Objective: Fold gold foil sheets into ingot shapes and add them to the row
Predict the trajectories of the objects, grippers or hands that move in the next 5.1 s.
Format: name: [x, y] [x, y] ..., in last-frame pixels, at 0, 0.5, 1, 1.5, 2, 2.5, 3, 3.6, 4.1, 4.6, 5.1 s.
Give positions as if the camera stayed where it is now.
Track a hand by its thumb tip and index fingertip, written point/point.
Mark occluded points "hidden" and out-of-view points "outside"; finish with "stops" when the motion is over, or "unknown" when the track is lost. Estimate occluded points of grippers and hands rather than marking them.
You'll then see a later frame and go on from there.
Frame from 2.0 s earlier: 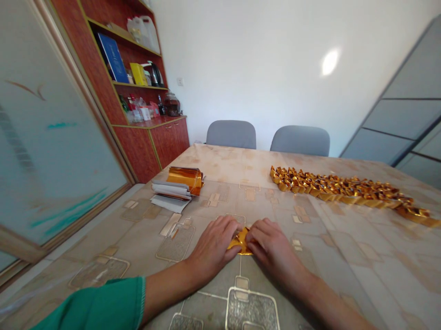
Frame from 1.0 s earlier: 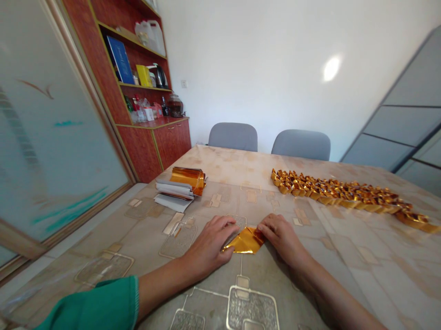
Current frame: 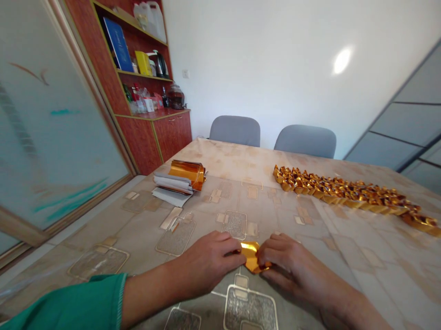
folded gold foil sheet: [251, 256] [251, 250] [251, 250] [251, 251] [251, 251] [255, 250] [251, 251] [256, 248] [257, 229] [260, 238] [254, 236]
left hand: [239, 265]/[249, 262] [234, 264]/[252, 255] [237, 268]/[251, 259] [239, 271]/[249, 263] [234, 266]/[252, 264] [249, 262]/[249, 265] [247, 252]/[244, 247] [254, 245]/[250, 252] [253, 227]/[249, 234] [260, 238]/[255, 242] [258, 232]/[251, 235]
right hand: [264, 267]/[258, 273] [260, 246]/[262, 255] [259, 246]/[261, 251] [257, 245]/[260, 248] [257, 243]/[258, 245] [257, 243]/[257, 243] [257, 245]/[257, 246] [256, 245]/[260, 252] [279, 221]/[268, 225] [267, 231]/[266, 235] [259, 242]/[259, 248]

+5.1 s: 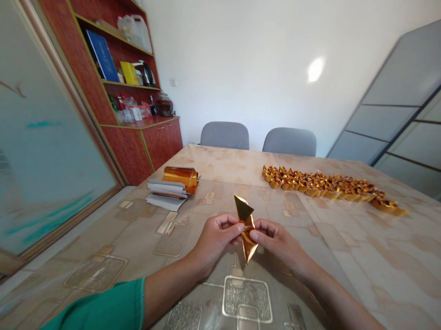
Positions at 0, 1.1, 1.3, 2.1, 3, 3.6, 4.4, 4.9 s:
folded gold foil sheet: [246, 229] [245, 231] [246, 232] [245, 220] [244, 224] [239, 218] [245, 229] [253, 235]
left hand: [248, 224]/[244, 229] [246, 228]/[241, 229] [244, 226]/[239, 226] [250, 230]/[244, 232] [251, 233]/[243, 236] [245, 226]/[238, 228] [253, 237]/[246, 238] [256, 239]/[252, 244]
right hand: [249, 233]/[251, 240] [252, 244]/[246, 243] [254, 245]/[246, 244] [253, 226]/[258, 238] [253, 227]/[256, 241] [264, 221]/[259, 222] [253, 227]/[254, 233] [250, 232]/[258, 239]

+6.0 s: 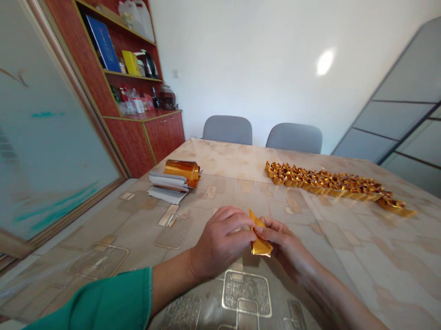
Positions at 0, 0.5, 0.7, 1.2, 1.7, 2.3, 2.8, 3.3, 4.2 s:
folded gold foil sheet: [259, 237] [251, 233] [252, 240] [247, 233] [249, 232] [249, 230] [247, 224] stops
left hand: [254, 238]/[259, 241] [251, 233]/[243, 235] [255, 236]/[243, 237] [246, 229]/[240, 226] [244, 217]/[243, 223] [247, 220]/[241, 225] [247, 221]/[243, 227] [250, 224]/[243, 231] [247, 219]/[241, 226]
right hand: [255, 229]/[257, 233] [254, 227]/[255, 231] [252, 227]/[256, 235] [250, 244]/[242, 238] [256, 240]/[245, 236] [257, 245]/[242, 239] [253, 232]/[254, 238] [249, 236]/[250, 241] [250, 238]/[245, 239]

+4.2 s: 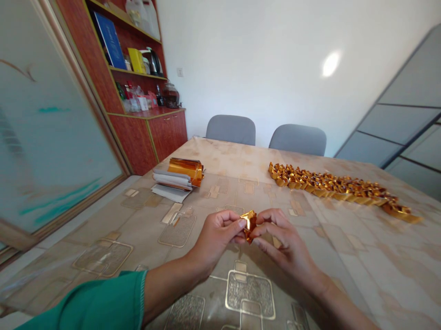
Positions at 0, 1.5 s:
right hand: [254, 238]/[249, 240] [257, 228]/[260, 236]

